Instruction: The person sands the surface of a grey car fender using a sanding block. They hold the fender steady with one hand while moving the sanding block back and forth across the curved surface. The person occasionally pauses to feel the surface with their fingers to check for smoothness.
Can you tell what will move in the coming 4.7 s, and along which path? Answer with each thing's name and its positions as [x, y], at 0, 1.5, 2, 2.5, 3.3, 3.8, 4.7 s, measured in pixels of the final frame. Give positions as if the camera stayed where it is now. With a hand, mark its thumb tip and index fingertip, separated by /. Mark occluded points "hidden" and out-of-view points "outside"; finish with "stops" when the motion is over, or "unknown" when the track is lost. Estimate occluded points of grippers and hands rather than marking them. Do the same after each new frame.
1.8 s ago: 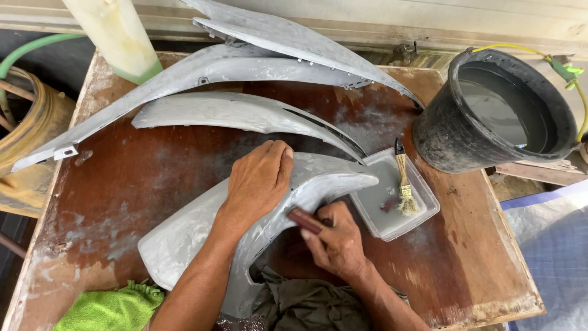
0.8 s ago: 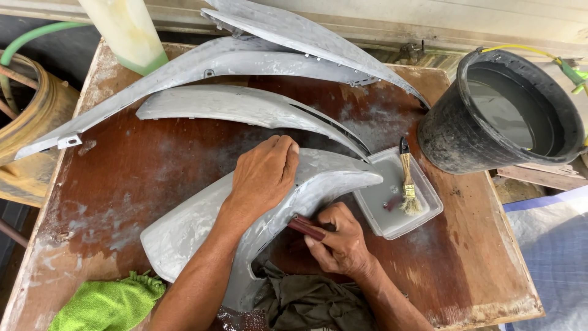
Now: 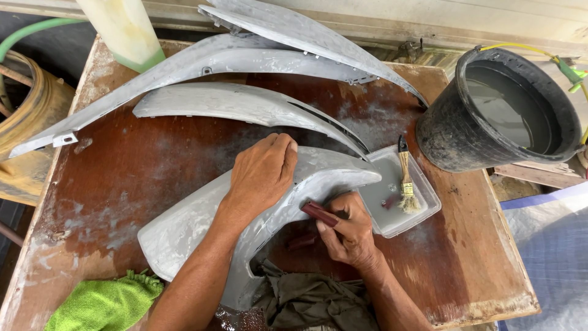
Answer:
maroon sanding block: [320, 213] [318, 215] [309, 223] [301, 227] [287, 236] [281, 239] [305, 208]
right hand: [320, 223]/[317, 218] [316, 220]/[315, 215] [309, 231]/[308, 226] [303, 235]/[298, 229] [285, 243]/[285, 240] [283, 246]/[280, 241] [304, 215]/[306, 215]

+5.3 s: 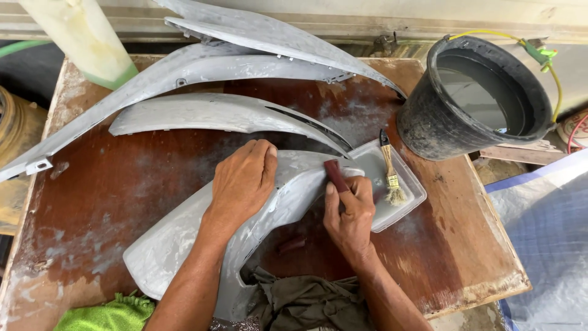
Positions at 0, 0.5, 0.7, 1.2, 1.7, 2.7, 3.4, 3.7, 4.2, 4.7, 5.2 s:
maroon sanding block: [336, 177] [357, 171] [351, 178] [327, 196] [341, 189] [367, 181] [326, 198] [341, 191] [314, 204] stops
right hand: [331, 187]/[330, 177] [349, 180]/[348, 194] [341, 190]/[342, 205] [320, 206]/[320, 202] [334, 200]/[330, 205] [360, 189]/[356, 206] [321, 211]/[320, 222] [335, 203]/[334, 206] [311, 214]/[309, 211] [310, 218]/[305, 208] [312, 218]/[307, 205]

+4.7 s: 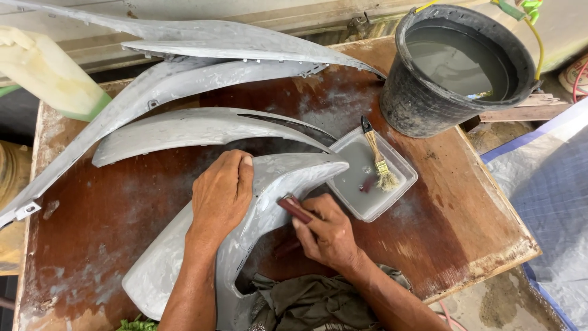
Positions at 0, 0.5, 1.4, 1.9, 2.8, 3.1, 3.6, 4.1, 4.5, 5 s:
maroon sanding block: [296, 211] [296, 206] [296, 201] [296, 197] [305, 182] [322, 172] [343, 163] [354, 161] [297, 187] [312, 180]
right hand: [295, 218]/[290, 209] [299, 217]/[292, 205] [296, 213]/[295, 205] [294, 212]/[294, 206] [300, 194]/[297, 192] [316, 187]/[321, 199] [336, 174]/[340, 196] [346, 170]/[349, 193] [293, 194]/[295, 202] [306, 191]/[309, 191]

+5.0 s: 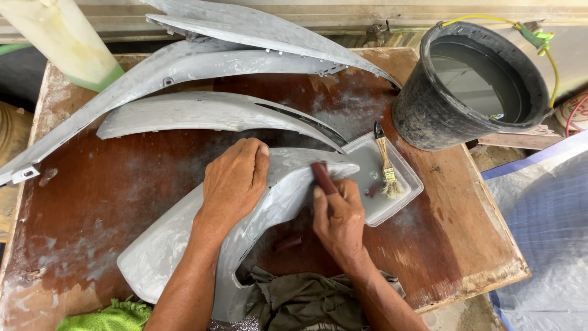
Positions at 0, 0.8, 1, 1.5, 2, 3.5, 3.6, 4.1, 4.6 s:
maroon sanding block: [324, 179] [291, 215] [297, 206] [279, 229] [282, 222] [288, 221] [295, 208] [286, 224] [292, 218]
right hand: [319, 190]/[319, 190] [290, 225]/[286, 218] [293, 218]/[290, 206] [283, 240]/[278, 234] [281, 230]/[287, 229] [284, 228]/[284, 224] [294, 220]/[288, 204] [288, 234]/[280, 218] [292, 228]/[284, 212]

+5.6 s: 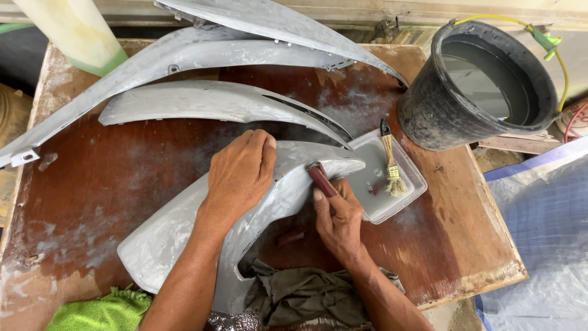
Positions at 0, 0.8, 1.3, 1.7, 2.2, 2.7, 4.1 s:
maroon sanding block: [322, 181] [332, 174] [375, 167] [364, 174] [379, 165] [319, 178] [314, 193]
left hand: [266, 140]/[264, 160] [288, 147]/[275, 136] [328, 184]/[315, 164] [379, 226]/[369, 207] [368, 214]/[355, 197] [287, 144]/[281, 131] [279, 148]/[278, 144]
right hand: [316, 193]/[310, 183] [327, 189]/[321, 177] [368, 181]/[371, 199] [368, 187]/[373, 187] [383, 174]/[387, 185] [318, 190]/[318, 190] [313, 202]/[310, 189]

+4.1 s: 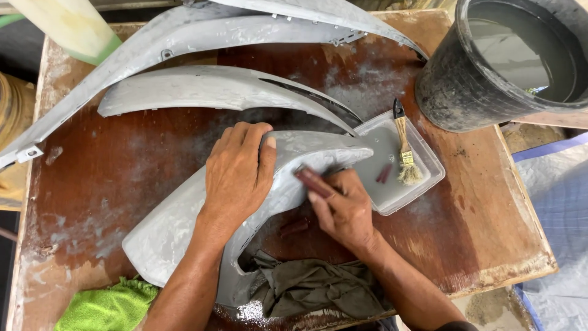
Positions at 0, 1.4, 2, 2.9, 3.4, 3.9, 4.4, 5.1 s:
maroon sanding block: [315, 183] [296, 211] [289, 215] [283, 213] [303, 184] [298, 193] [283, 211] [276, 221]
right hand: [314, 193]/[311, 179] [295, 219]/[293, 207] [288, 223]/[293, 212] [280, 220]/[287, 218] [302, 194]/[312, 202] [294, 202]/[306, 201] [282, 218]/[291, 222] [274, 227]/[284, 229]

